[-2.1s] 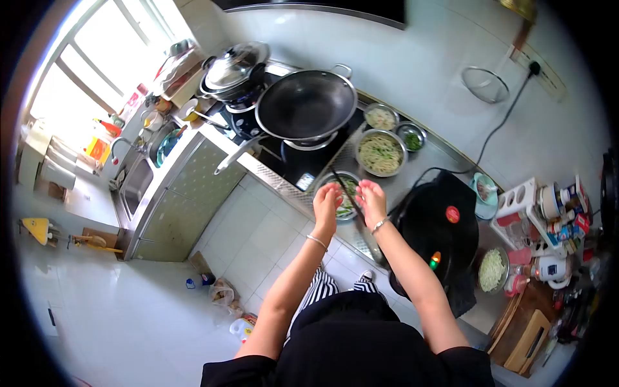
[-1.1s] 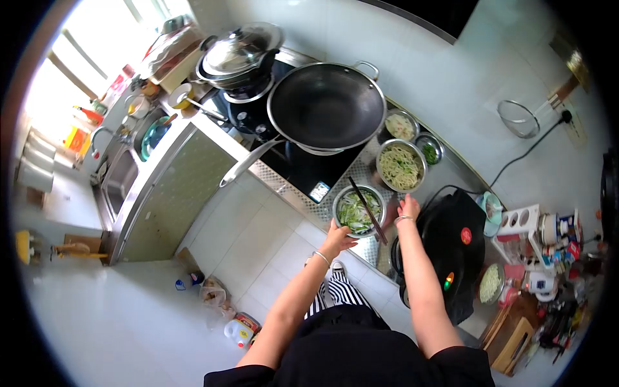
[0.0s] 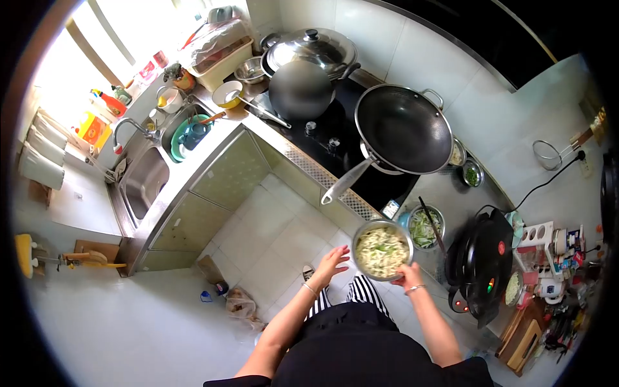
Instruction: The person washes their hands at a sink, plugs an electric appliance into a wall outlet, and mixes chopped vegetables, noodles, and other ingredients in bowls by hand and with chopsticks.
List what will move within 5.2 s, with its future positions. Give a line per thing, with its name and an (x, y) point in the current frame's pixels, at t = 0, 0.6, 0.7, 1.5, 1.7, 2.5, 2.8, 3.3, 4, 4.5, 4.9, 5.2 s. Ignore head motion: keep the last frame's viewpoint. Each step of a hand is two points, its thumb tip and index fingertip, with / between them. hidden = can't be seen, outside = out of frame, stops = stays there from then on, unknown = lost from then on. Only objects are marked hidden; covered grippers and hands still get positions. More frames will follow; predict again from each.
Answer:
dark chopsticks: (432, 225) (432, 225) (432, 225) (432, 225) (432, 225) (432, 225) (432, 225) (432, 225) (430, 220) (410, 235) (335, 248) (255, 247)
steel bowl of noodles: (382, 250) (317, 171) (318, 156) (339, 115) stops
blue steel bowl of sliced vegetables: (424, 227) (424, 227) (424, 227) (424, 227) (424, 227) (424, 227) (424, 227) (424, 227) (424, 229) (410, 237) (337, 244) (253, 242)
left hand: (342, 250)/(348, 248) (295, 188)/(294, 172) (296, 170)/(296, 156) (321, 113)/(322, 114) (325, 117)/(323, 117) (323, 119)/(322, 119) (319, 116)/(319, 115) (352, 234)/(355, 233) (418, 241)/(410, 224) (398, 251)/(393, 235) (326, 268)/(319, 249) (243, 267)/(237, 253)
right hand: (399, 267)/(403, 262) (337, 187)/(336, 184) (341, 169)/(337, 170) (347, 130)/(357, 131) (350, 133)/(362, 132) (344, 139)/(358, 139) (346, 152)/(353, 150) (397, 250)/(396, 249) (450, 244)/(444, 237) (441, 250)/(434, 244) (376, 250)/(368, 247) (293, 240)/(286, 239)

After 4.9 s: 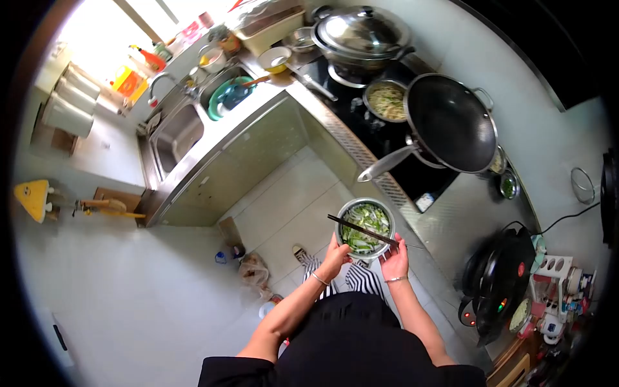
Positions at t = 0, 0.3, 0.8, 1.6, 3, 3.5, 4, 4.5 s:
dark chopsticks: (363, 230) (281, 215) (186, 171) (158, 131) (155, 108) (147, 132) (154, 122) (151, 120)
blue steel bowl of sliced vegetables: (366, 227) (281, 210) (198, 181) (172, 155) (165, 135) (164, 140) stops
left hand: (350, 249)/(346, 229) (265, 234)/(261, 218) (193, 201)/(193, 196) (170, 166)/(171, 163) (161, 145)/(159, 145) stops
right hand: (404, 241)/(396, 236) (322, 214)/(315, 212) (193, 165)/(192, 162) (157, 127)/(155, 127) (153, 103)/(152, 104) (147, 130)/(145, 129) (153, 120)/(152, 120) (149, 116)/(149, 116)

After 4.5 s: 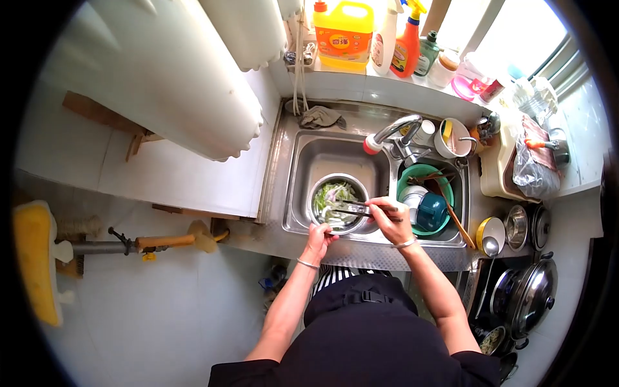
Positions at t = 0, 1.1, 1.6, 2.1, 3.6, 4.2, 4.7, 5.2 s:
dark chopsticks: (366, 210) (347, 217) (359, 209) (366, 223) (370, 205) (368, 206) (366, 205) (361, 203)
right hand: (373, 207)/(370, 205) (354, 216)/(350, 211) (371, 215)/(368, 211) (373, 226)/(371, 222) (391, 209)/(386, 208) (390, 209)/(385, 210) (386, 209)/(382, 209) (381, 207)/(377, 208)

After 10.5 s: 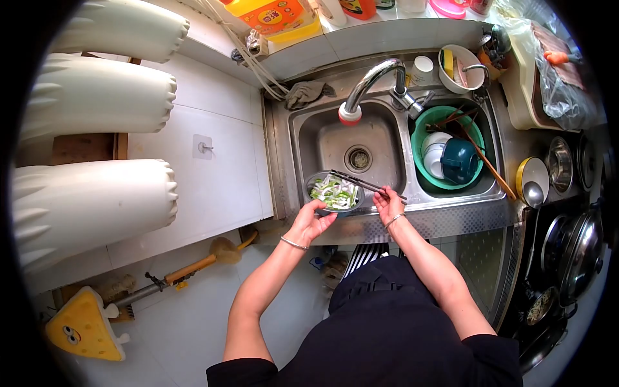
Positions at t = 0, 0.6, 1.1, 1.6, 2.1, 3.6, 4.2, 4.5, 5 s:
dark chopsticks: (368, 186) (383, 185) (357, 215) (359, 202) (356, 202) (344, 196) (398, 192) (408, 191) (425, 168)
blue steel bowl of sliced vegetables: (334, 192) (341, 188) (343, 184) (345, 189) (344, 186) (342, 183) (349, 171) (357, 163) (346, 161)
left hand: (324, 203)/(329, 202) (334, 216)/(338, 217) (337, 213)/(344, 209) (339, 218)/(346, 211) (339, 218)/(346, 209) (338, 211)/(340, 214) (341, 201)/(336, 203) (343, 192)/(339, 193) (338, 191)/(341, 190)
right hand: (388, 186)/(385, 188) (412, 182)/(403, 179) (369, 221)/(364, 216) (365, 203)/(360, 200) (365, 203)/(361, 199) (353, 193)/(350, 191) (417, 189)/(407, 187) (436, 187)/(427, 188) (460, 140)/(455, 149)

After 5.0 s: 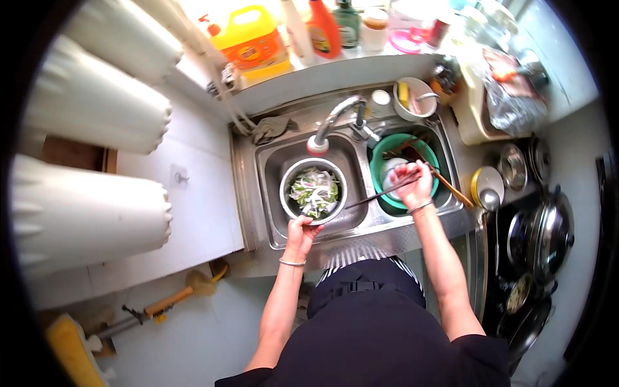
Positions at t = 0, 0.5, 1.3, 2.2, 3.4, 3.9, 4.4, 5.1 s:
dark chopsticks: (387, 190) (395, 164) (381, 168) (381, 169) (388, 183) (316, 230) (331, 232) (331, 219)
blue steel bowl of sliced vegetables: (313, 191) (314, 180) (311, 165) (309, 167) (304, 200) (300, 217) (298, 221) (301, 223)
left hand: (308, 219)/(311, 217) (311, 206)/(315, 204) (311, 193)/(315, 189) (309, 193)/(312, 188) (301, 227)/(305, 224) (299, 242)/(304, 240) (301, 249)/(305, 241) (301, 250)/(307, 241)
right hand: (417, 161)/(413, 169) (374, 120)/(380, 135) (379, 132)/(377, 139) (378, 132)/(377, 139) (412, 176)/(401, 186) (328, 234)/(322, 228) (334, 233)/(331, 229) (333, 220)/(336, 219)

